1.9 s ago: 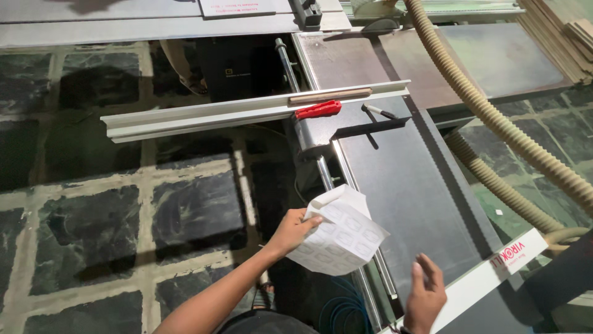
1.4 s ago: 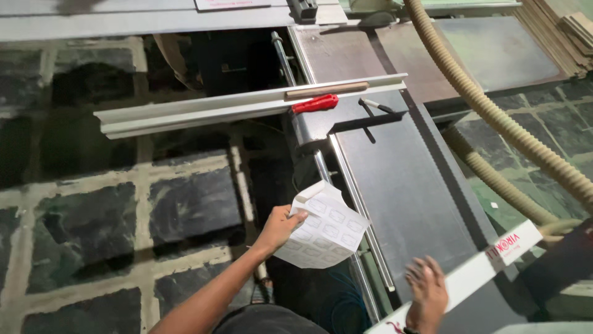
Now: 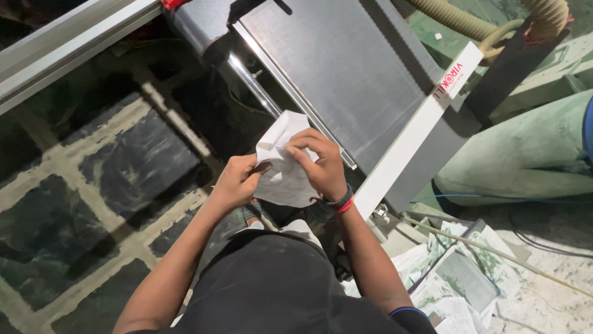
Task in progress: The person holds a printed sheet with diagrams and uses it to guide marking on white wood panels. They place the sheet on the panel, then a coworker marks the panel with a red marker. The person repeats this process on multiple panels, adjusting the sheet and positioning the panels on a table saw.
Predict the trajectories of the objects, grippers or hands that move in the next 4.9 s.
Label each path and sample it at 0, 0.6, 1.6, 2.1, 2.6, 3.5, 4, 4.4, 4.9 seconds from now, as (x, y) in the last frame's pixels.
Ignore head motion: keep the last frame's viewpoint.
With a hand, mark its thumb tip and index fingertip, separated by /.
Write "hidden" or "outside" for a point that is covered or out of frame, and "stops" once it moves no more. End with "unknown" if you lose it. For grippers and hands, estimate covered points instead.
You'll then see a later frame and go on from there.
white printed label sheet: (284, 162) (295, 182) (355, 230) (355, 236) stops
narrow white panel strip with red logo: (417, 130) (417, 130) (437, 115) (437, 120) (435, 121) (434, 122) stops
small white sticker label: hidden (415, 155) (395, 111) (416, 146) (400, 146) (418, 142) (408, 144) (398, 152) (394, 155)
left hand: (264, 170)/(273, 162) (274, 181)/(278, 173) (347, 210)/(359, 204) (349, 214)/(362, 202) (348, 215)/(359, 207) (352, 214)/(361, 210) (350, 213)/(364, 202) (350, 214)/(367, 197) (349, 212)/(368, 196)
right hand: (290, 151)/(287, 147) (428, 152)/(418, 157) (397, 110)/(395, 112) (418, 147)/(414, 149) (397, 150)/(401, 148) (418, 143)/(417, 144) (409, 144)/(410, 141) (399, 158)/(399, 154) (392, 167)/(397, 147)

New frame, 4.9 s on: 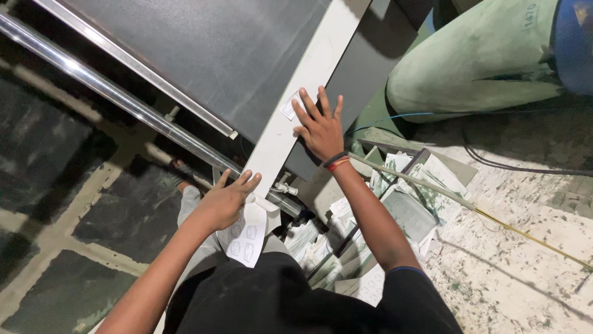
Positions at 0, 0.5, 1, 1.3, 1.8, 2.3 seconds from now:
white printed label sheet: (248, 234) (249, 234) (250, 228) (249, 212) (249, 214) (246, 231)
narrow white panel strip with red logo: (324, 54) (327, 58) (316, 57) (315, 65) (314, 58) (326, 59)
left hand: (237, 199)/(259, 173) (238, 204)/(259, 177) (250, 197)/(253, 171) (243, 188)/(259, 164) (236, 188)/(255, 160) (239, 199)/(259, 173)
right hand: (291, 125)/(292, 96) (281, 137)/(290, 98) (282, 143)/(287, 104) (276, 129)/(284, 96) (279, 132)/(282, 97) (283, 121)/(294, 92)

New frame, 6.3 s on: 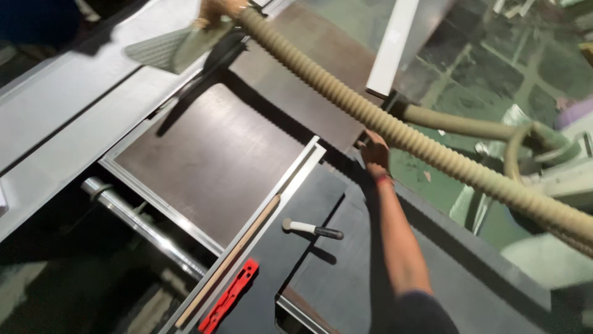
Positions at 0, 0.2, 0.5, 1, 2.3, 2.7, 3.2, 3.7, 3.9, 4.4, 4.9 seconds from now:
white printed label sheet: hidden hidden outside outside (134, 323) (163, 287) (166, 287) (158, 296) (156, 298) (159, 298) (182, 303)
aluminium saw fence with grey base and lever: (227, 278) (227, 278) (227, 278) (227, 278) (213, 286) (215, 286) (214, 285) (212, 292) (213, 289) (222, 285) (241, 293)
right hand: (361, 146)/(364, 139) (383, 185)/(387, 178) (369, 286)/(367, 277) outside outside (279, 316)/(277, 294) outside outside (342, 298)/(346, 289) (322, 212)/(328, 222) (356, 235)/(359, 246)

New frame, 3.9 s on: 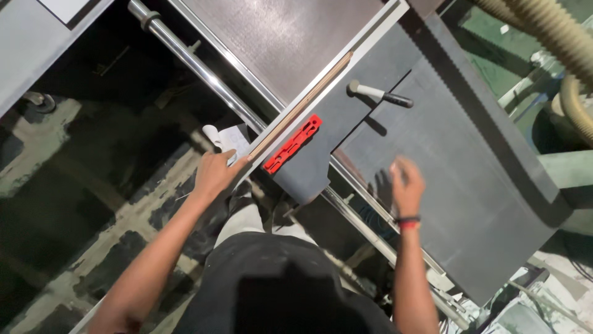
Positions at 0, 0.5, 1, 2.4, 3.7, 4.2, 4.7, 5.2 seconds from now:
white printed label sheet: (229, 141) (230, 143) (249, 151) (285, 178) (295, 189) (290, 191) (292, 192) (290, 185)
aluminium saw fence with grey base and lever: (276, 144) (282, 143) (300, 155) (331, 181) (340, 195) (334, 199) (341, 198) (339, 196)
left hand: (249, 159)/(235, 153) (255, 161)/(239, 151) (275, 177)/(261, 160) (307, 212)/(291, 194) (320, 222)/(303, 203) (320, 224)/(301, 203) (319, 222)/(300, 202) (322, 219)/(297, 198)
right hand: (394, 168)/(397, 162) (393, 86)/(395, 98) (419, 116)/(418, 127) (447, 150)/(443, 159) (357, 163)/(363, 152) (325, 161)/(328, 164) (357, 116)/(363, 116) (445, 156)/(446, 167)

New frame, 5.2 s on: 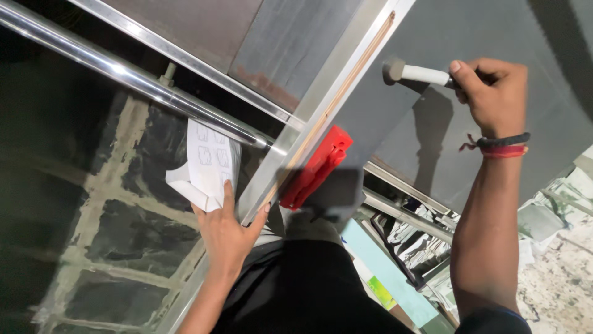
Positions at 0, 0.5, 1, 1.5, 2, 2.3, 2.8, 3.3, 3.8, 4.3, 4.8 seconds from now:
white printed label sheet: (208, 167) (202, 162) (200, 160) (205, 160) (223, 155) (216, 148) (219, 148) (231, 156) (230, 183) (229, 202) (228, 175)
aluminium saw fence with grey base and lever: (294, 156) (294, 161) (289, 158) (292, 157) (289, 156) (288, 157) (289, 156) (285, 159) (284, 160) (282, 164) (287, 141)
left hand: (266, 206)/(226, 180) (261, 206)/(223, 174) (260, 206)/(221, 172) (263, 204)/(226, 176) (250, 197)/(234, 172) (224, 183)/(221, 168) (216, 188)/(220, 167) (222, 197)/(235, 173) (226, 220)/(240, 212) (225, 223)/(234, 226) (221, 207)/(230, 206)
right hand: (454, 66)/(455, 85) (465, 80)/(464, 94) (463, 74)/(461, 96) (457, 60)/(457, 85) (465, 115)/(463, 98) (403, 197)/(406, 165) (397, 196)/(407, 150) (364, 211)/(346, 199) (330, 163)/(315, 158) (323, 163)/(313, 162) (317, 163)/(311, 162)

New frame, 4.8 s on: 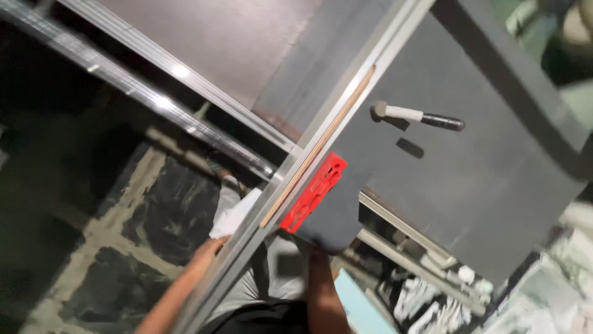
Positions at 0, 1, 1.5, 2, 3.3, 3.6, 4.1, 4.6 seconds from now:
white printed label sheet: (234, 213) outside outside outside outside outside outside (47, 102)
aluminium saw fence with grey base and lever: (292, 186) (276, 196) stops
left hand: (224, 244)/(232, 245) outside outside outside outside outside outside outside
right hand: (319, 206)/(313, 206) outside outside outside outside outside (1, 166)/(43, 110) (102, 149)/(120, 121)

